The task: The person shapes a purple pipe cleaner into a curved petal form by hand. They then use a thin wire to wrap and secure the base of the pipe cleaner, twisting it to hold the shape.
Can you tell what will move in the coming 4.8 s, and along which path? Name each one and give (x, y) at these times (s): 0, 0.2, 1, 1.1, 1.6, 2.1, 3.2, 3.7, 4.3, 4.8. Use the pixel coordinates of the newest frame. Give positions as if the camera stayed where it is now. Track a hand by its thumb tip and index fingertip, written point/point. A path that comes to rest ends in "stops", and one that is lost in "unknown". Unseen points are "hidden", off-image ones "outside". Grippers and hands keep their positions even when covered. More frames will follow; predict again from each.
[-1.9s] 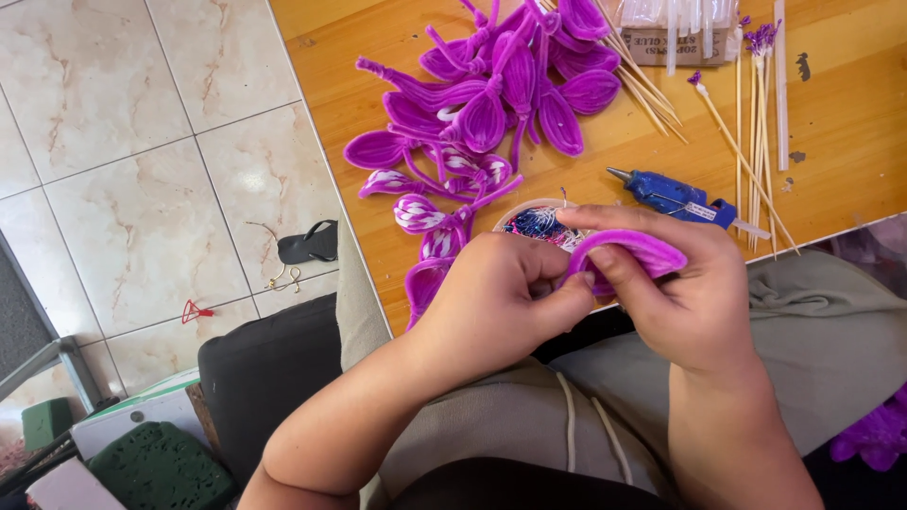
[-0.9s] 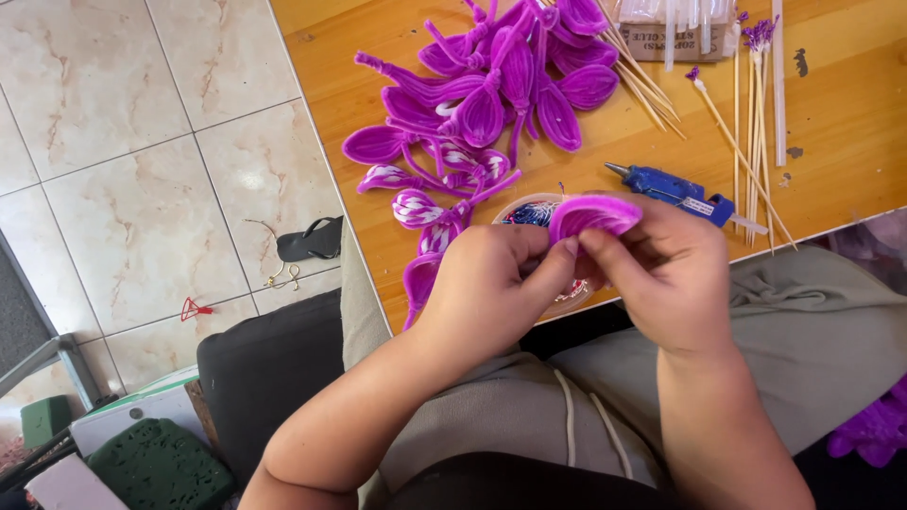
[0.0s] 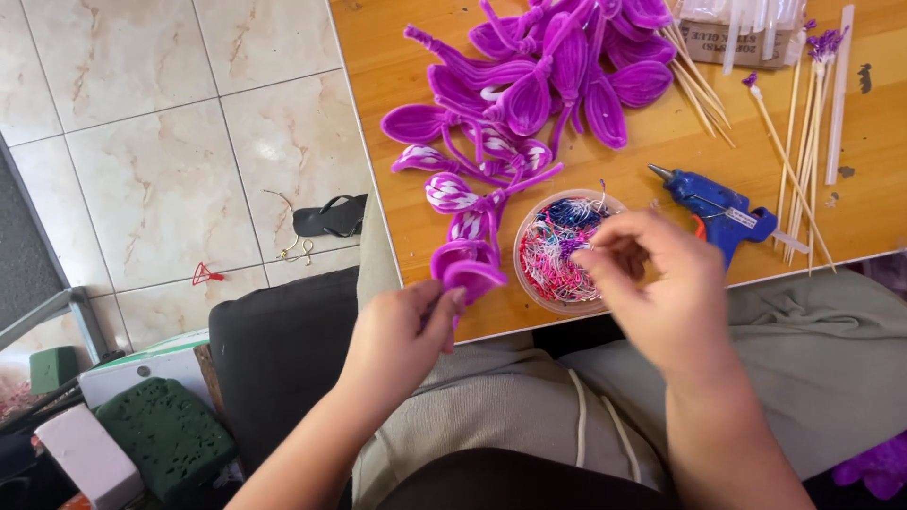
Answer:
purple pipe cleaner petal: (471, 276) (437, 266) (472, 270) (469, 271) hidden hidden hidden hidden hidden hidden
purple pipe cleaner petal: (605, 113) (605, 113) (627, 104) (666, 98) (618, 111) (667, 182) (632, 218) (623, 223) (610, 233) (605, 231)
left hand: (460, 296)/(448, 331) (422, 273)/(425, 306) (488, 278)/(447, 273) (487, 259)/(456, 241) (604, 182)/(553, 219) (630, 226)/(636, 271) (588, 260)/(539, 278) (577, 256)/(520, 272) (557, 276)/(511, 289) (558, 274)/(501, 288)
right hand: (577, 251)/(592, 253) (524, 264)/(533, 258) (652, 133)/(645, 116) (689, 114)/(698, 96) (810, 135)/(722, 133) (631, 197)/(617, 170) (638, 195)/(615, 177) (666, 225)/(693, 226) (671, 206)/(679, 215) (667, 219)/(666, 226)

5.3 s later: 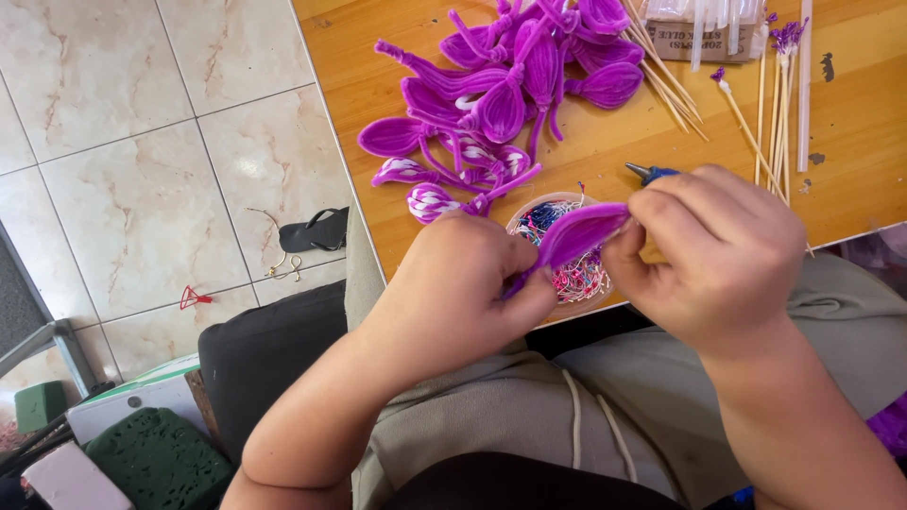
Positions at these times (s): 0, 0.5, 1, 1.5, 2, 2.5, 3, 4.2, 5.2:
purple pipe cleaner petal: (581, 232) (579, 202) (576, 205) (555, 234) (562, 248) (579, 260) (577, 263) (566, 419) (612, 188)
left hand: (540, 278)/(486, 294) (542, 254)/(506, 275) (536, 260)/(493, 283) (511, 272)/(455, 286) (520, 284)/(457, 290) (528, 302)/(482, 311) (526, 301)/(475, 311) (498, 429)/(463, 418) (567, 227)/(525, 268)
right hand: (643, 208)/(637, 214) (642, 189)/(632, 192) (642, 182)/(634, 188) (623, 207)/(601, 202) (623, 230)/(621, 222) (643, 230)/(639, 240) (692, 237)/(672, 220) (622, 449)/(642, 429) (590, 201)/(570, 153)

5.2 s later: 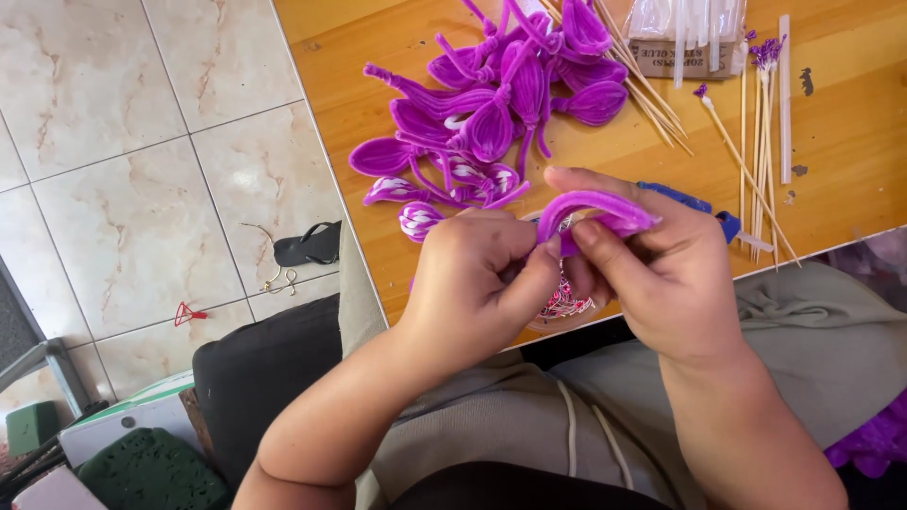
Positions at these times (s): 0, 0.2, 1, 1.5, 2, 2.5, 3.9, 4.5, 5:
purple pipe cleaner petal: (595, 210) (609, 224) (633, 262) (638, 252) (632, 255) (639, 256) (619, 236) (623, 233) (632, 235)
left hand: (552, 249)/(512, 289) (568, 264)/(514, 297) (588, 297)/(534, 321) (596, 290)/(555, 321) (596, 290)/(540, 321) (600, 280)/(556, 318) (582, 260)/(543, 299) (592, 264)/(578, 311) (596, 259)/(603, 303)
right hand: (574, 222)/(554, 175) (592, 233)/(577, 191) (619, 261)/(609, 246) (621, 234)/(610, 253) (606, 252)/(582, 226) (627, 248)/(593, 217) (599, 245)/(597, 194) (599, 236)/(572, 205) (605, 238)/(573, 205)

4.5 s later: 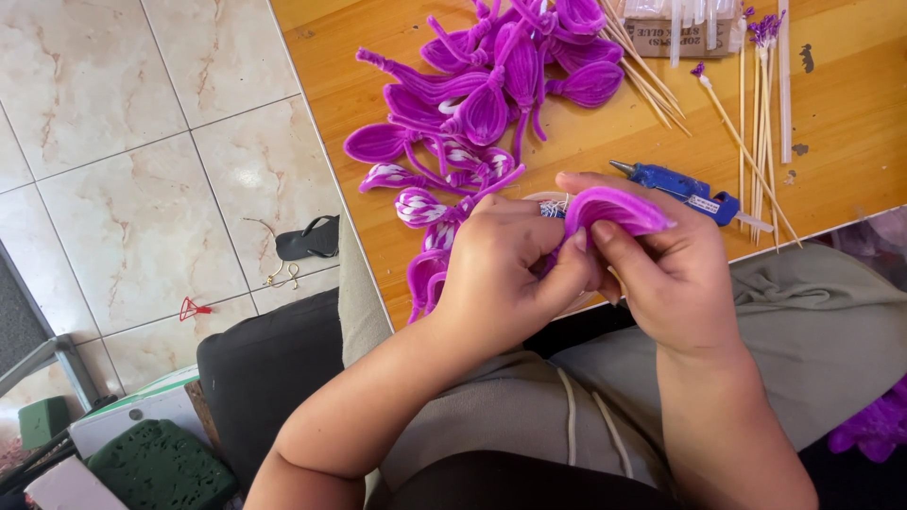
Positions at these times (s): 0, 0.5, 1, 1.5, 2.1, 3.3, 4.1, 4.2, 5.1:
purple pipe cleaner petal: (615, 211) (624, 212) (628, 218) (614, 220) (599, 235) (593, 262) (593, 261) (595, 263) (608, 251)
left hand: (584, 242)/(571, 290) (588, 236)/(596, 281) (586, 254)/(551, 280) (580, 256)/(541, 286) (568, 261)/(529, 293) (555, 278)/(497, 295) (548, 276)/(490, 288) (548, 276)/(493, 289) (554, 279)/(512, 297)
right hand: (592, 214)/(564, 185) (597, 217)/(566, 185) (596, 211)/(589, 197) (585, 209)/(589, 200) (622, 201)/(631, 217) (622, 272)/(660, 261) (653, 269)/(653, 265) (656, 269)/(658, 263) (683, 242)/(682, 236)

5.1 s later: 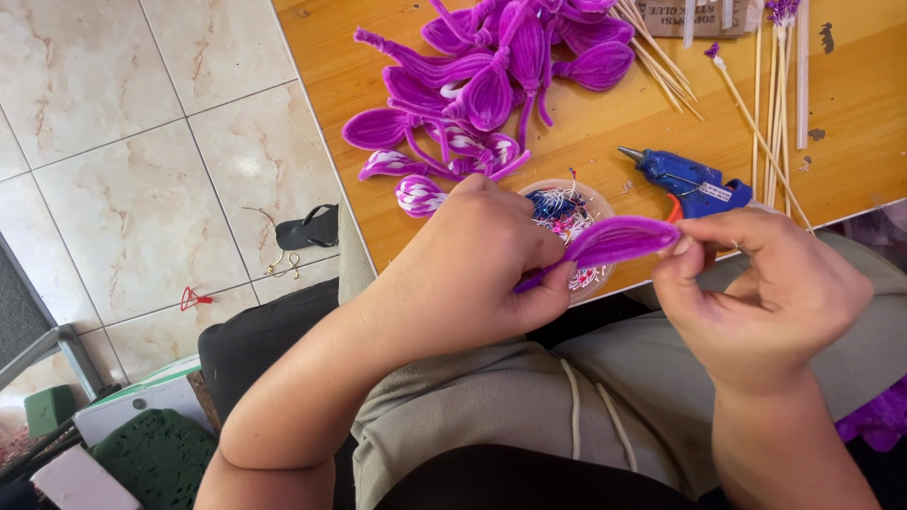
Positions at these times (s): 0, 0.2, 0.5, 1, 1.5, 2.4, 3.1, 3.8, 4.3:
purple pipe cleaner petal: (619, 241) (624, 236) (547, 224) (605, 183) (645, 204) (648, 213) (641, 220) (637, 216) (636, 224)
left hand: (563, 270)/(519, 289) (569, 271)/(523, 289) (501, 248)/(440, 270) (568, 224)/(506, 263) (600, 231)/(543, 271) (604, 243)/(588, 286) (611, 250)/(573, 289) (600, 250)/(568, 287) (594, 252)/(541, 282)
right hand: (697, 232)/(696, 225) (705, 229)/(699, 217) (852, 148)/(841, 144) (701, 84)/(668, 37) (605, 198)/(587, 192) (616, 215)/(588, 199) (624, 215)/(600, 187) (605, 207)/(584, 190) (600, 213)/(578, 202)

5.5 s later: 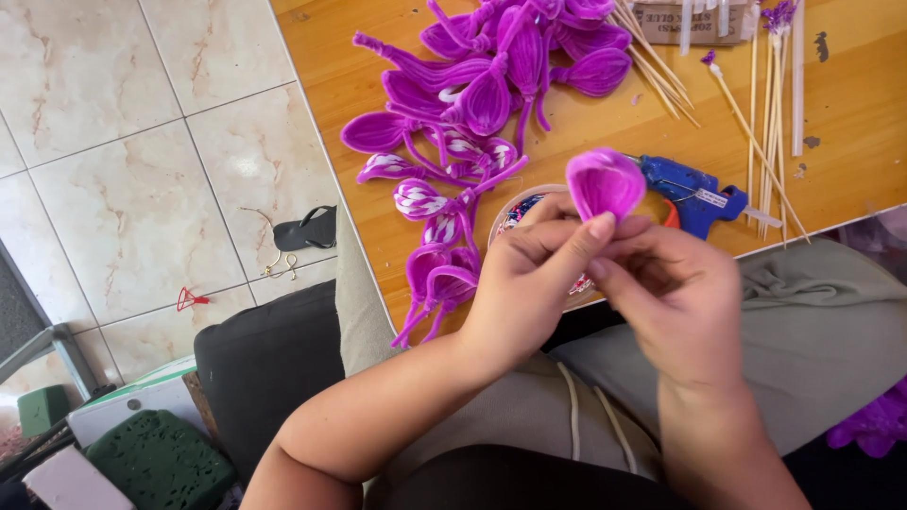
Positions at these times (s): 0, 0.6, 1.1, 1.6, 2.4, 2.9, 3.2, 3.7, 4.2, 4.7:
purple pipe cleaner petal: (605, 184) (535, 319) (421, 257) (419, 230) stops
purple pipe cleaner petal: hidden hidden hidden hidden (541, 35) (666, 5) outside (579, 165) (589, 227) (606, 236)
small purple pipe cleaner petal: hidden hidden hidden hidden hidden (632, 68) (661, 92) stops
tangle of purple pipe cleaner petals: (536, 42) (536, 42) (536, 42) (536, 42) (524, 28) (575, 10) (527, 6) stops
left hand: (610, 226)/(637, 217) (539, 370)/(510, 370) (427, 278)/(408, 266) (423, 257)/(415, 258) (403, 229)/(418, 239) (436, 232)/(465, 188) (440, 203)/(455, 175) (555, 228)/(520, 272) (554, 273)/(491, 305) (565, 266)/(575, 307)
right hand: (587, 262)/(592, 258) (546, 304)/(545, 304) (448, 267)/(446, 260) (444, 254)/(445, 237) (557, 50)/(562, 61) (690, 19)/(702, 27) outside/(685, 6) (578, 196)/(600, 149) (631, 204)/(651, 185) (579, 238)/(544, 221)

